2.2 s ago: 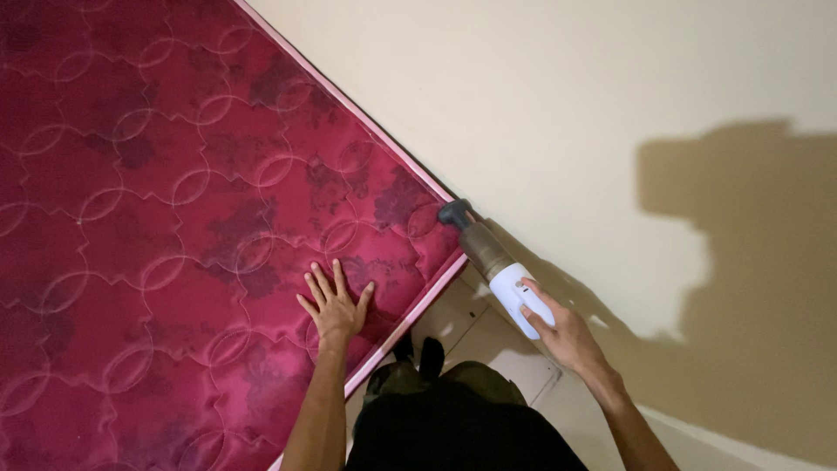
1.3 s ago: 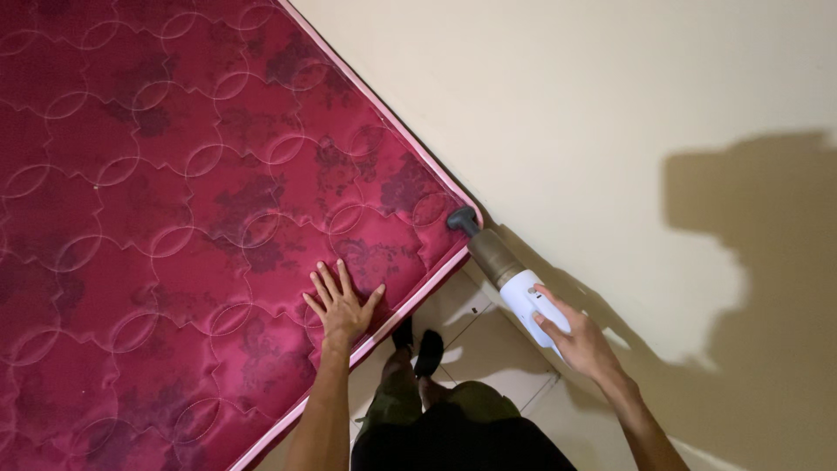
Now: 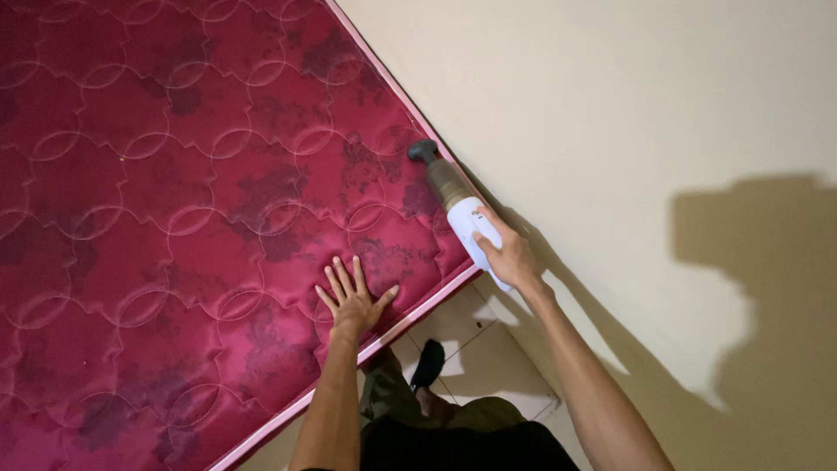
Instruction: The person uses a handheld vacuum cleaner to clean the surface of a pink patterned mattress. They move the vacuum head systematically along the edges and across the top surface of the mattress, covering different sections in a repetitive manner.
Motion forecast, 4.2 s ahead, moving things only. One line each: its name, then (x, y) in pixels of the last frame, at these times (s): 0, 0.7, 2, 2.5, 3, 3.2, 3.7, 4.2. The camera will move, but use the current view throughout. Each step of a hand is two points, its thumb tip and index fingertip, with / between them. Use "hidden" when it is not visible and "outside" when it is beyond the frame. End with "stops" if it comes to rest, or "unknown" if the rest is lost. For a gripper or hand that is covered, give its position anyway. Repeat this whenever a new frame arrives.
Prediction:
white handheld vacuum cleaner: (462, 209) (447, 191) (522, 298) (507, 281) (481, 250) (472, 239) (440, 205) (421, 181)
right hand: (476, 237)/(479, 207) (457, 217)/(462, 189) (546, 336)/(547, 305) (529, 323)/(530, 293) (498, 289)/(501, 259) (485, 277)/(488, 247) (453, 239)/(457, 211) (428, 210)/(433, 182)

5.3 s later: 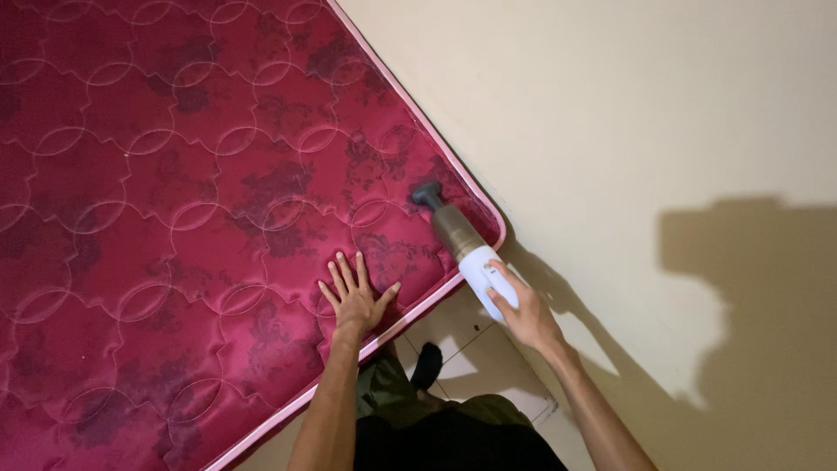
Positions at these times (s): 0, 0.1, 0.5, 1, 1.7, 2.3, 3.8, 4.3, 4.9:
white handheld vacuum cleaner: (473, 254) (478, 260) (495, 282) (506, 295) (477, 264) (443, 232) (425, 221) (460, 257) (473, 279)
left hand: (399, 287)/(354, 253) (398, 286)/(354, 252) (396, 284)/(355, 250) (395, 282)/(354, 248) (396, 283)/(355, 250) (397, 284)/(355, 252) (395, 285)/(354, 252) (392, 290)/(354, 256) (541, 429)/(566, 373)
right hand: (490, 292)/(493, 260) (496, 300)/(499, 268) (514, 323)/(516, 289) (528, 338)/(529, 304) (495, 306)/(496, 273) (460, 269)/(460, 240) (438, 254)/(440, 224) (477, 293)/(477, 262) (497, 319)/(496, 287)

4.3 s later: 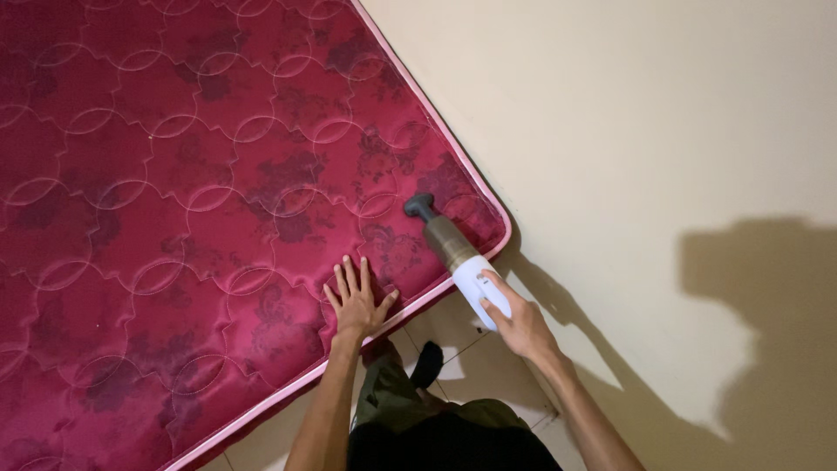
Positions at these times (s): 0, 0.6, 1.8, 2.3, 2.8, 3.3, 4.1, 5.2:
white handheld vacuum cleaner: (468, 264) (479, 288) (450, 255) (437, 236) (438, 227) (419, 198) (416, 184) (471, 263)
left hand: (396, 293)/(360, 257) (554, 448)/(579, 392) (623, 461)/(663, 423) (453, 283)/(457, 261) (377, 274)/(350, 244) (385, 289)/(357, 257) (385, 288)/(357, 254) (375, 281)/(345, 250)
right hand: (483, 302)/(485, 271) (502, 329)/(502, 297) (468, 291)/(470, 262) (457, 281)/(457, 243) (450, 262)/(455, 234) (429, 230)/(436, 203) (421, 209)/(428, 182) (486, 302)/(488, 275)

